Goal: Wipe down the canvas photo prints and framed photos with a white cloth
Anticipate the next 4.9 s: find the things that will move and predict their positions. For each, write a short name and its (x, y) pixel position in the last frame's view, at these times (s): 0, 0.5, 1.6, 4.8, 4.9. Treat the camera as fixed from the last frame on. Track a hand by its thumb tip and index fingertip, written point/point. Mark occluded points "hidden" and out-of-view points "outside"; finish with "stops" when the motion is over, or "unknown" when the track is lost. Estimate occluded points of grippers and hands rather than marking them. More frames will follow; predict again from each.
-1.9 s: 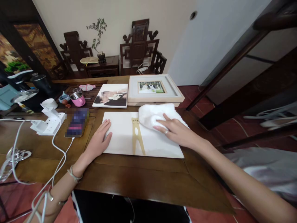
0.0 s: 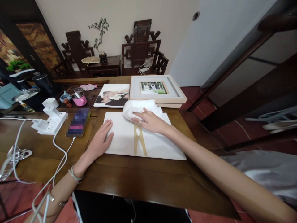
fluffy white cloth: (141, 111) (145, 153) (162, 136) (168, 140) (168, 140)
dark wedding print with white back: (140, 134) (140, 133) (139, 133) hidden (107, 151)
left hand: (114, 133)/(115, 123) (114, 133)/(115, 123) (110, 131)/(109, 121) unknown
right hand: (132, 119)/(129, 120) (136, 179)/(128, 173) (161, 156)/(155, 158) (118, 108)/(117, 102) (117, 109)/(116, 103)

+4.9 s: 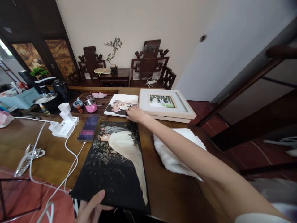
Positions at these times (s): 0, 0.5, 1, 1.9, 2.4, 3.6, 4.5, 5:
fluffy white cloth: (176, 155) (176, 155) (176, 155) (176, 155) (176, 155) (183, 150) (183, 146) (189, 150)
dark wedding print with white back: (116, 158) (115, 148) (111, 122) (119, 116) (119, 113) (127, 102) stops
bride and groom portrait print: (122, 105) (121, 99) (118, 95) (124, 99) (124, 99) (127, 100) (121, 94) (137, 119)
left hand: (103, 191)/(98, 178) (103, 175)/(98, 165) (106, 136)/(103, 136) (120, 117)/(117, 116) (121, 114)/(123, 117) (121, 106)/(121, 107) (104, 101)/(107, 98) unknown
right hand: (127, 118)/(126, 112) (130, 108)/(127, 106) (134, 98)/(128, 98) (130, 108)/(126, 106) (128, 111)/(128, 111) (188, 178)/(178, 171) (199, 166)/(183, 165) unknown

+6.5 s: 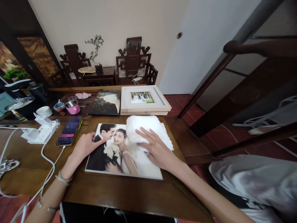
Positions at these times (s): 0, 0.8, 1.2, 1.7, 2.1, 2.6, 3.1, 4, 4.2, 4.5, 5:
fluffy white cloth: (148, 132) (143, 127) (150, 157) (142, 126) (151, 168) (139, 126) (145, 172) (136, 172) (131, 147) (131, 126) (130, 162)
left hand: (107, 138)/(96, 143) (106, 149)/(107, 137) (105, 148)/(107, 137) (105, 149)/(108, 136) (105, 148)/(107, 135) (105, 149)/(107, 135) (103, 147)/(107, 135) stops
right hand: (152, 151)/(137, 147) (146, 140)/(134, 136) (155, 181)/(142, 181) (144, 141)/(134, 136) (155, 194)/(143, 196) (140, 141)/(130, 137) (154, 204)/(139, 205) (139, 199)/(130, 202) (134, 171)/(122, 167) (129, 140)/(120, 136) (130, 191)/(118, 188)

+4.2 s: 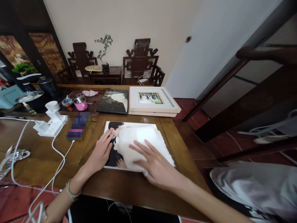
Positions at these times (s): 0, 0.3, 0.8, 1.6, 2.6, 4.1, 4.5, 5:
fluffy white cloth: (142, 145) (141, 125) (140, 159) (140, 155) (148, 135) (152, 124) (160, 173) (153, 124)
right hand: (145, 168)/(132, 164) (139, 138)/(129, 134) (141, 187)/(129, 183) (141, 180)/(131, 177) (142, 153)/(132, 147) (147, 132)/(141, 130) (171, 205)/(160, 207) (149, 134)/(145, 136)

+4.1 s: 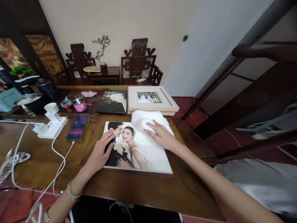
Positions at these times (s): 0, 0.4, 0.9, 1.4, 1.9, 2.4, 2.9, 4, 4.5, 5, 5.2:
fluffy white cloth: (150, 123) (160, 172) (152, 123) (163, 170) (150, 125) (157, 164) (148, 124) (145, 142) (136, 134) (138, 151) (138, 163)
right hand: (146, 132)/(140, 129) (172, 203)/(160, 206) (148, 134)/(144, 135) (172, 201)/(163, 204) (146, 134)/(141, 133) (160, 191)/(149, 189) (144, 137)/(137, 134) (139, 163)/(128, 156) (134, 153)/(124, 147) (130, 180)/(121, 172) (131, 194)/(122, 186)

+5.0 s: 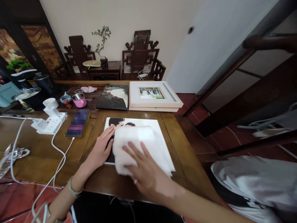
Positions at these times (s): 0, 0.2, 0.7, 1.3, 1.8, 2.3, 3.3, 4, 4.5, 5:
fluffy white cloth: (139, 147) (139, 160) (134, 125) (147, 137) (120, 118) (164, 140) (164, 156) (154, 126) (156, 145) (153, 136)
left hand: (114, 139)/(118, 128) (113, 139)/(118, 129) (111, 136)/(113, 125) (114, 139)/(118, 130) stops
right hand: (130, 176)/(122, 168) (132, 191)/(123, 182) (127, 145)/(118, 138) (148, 155)/(139, 155) (112, 128)/(109, 127) (161, 156)/(155, 157) (164, 179)/(156, 181) (150, 140)/(143, 139) (159, 169)/(147, 168) (149, 155)/(138, 151)

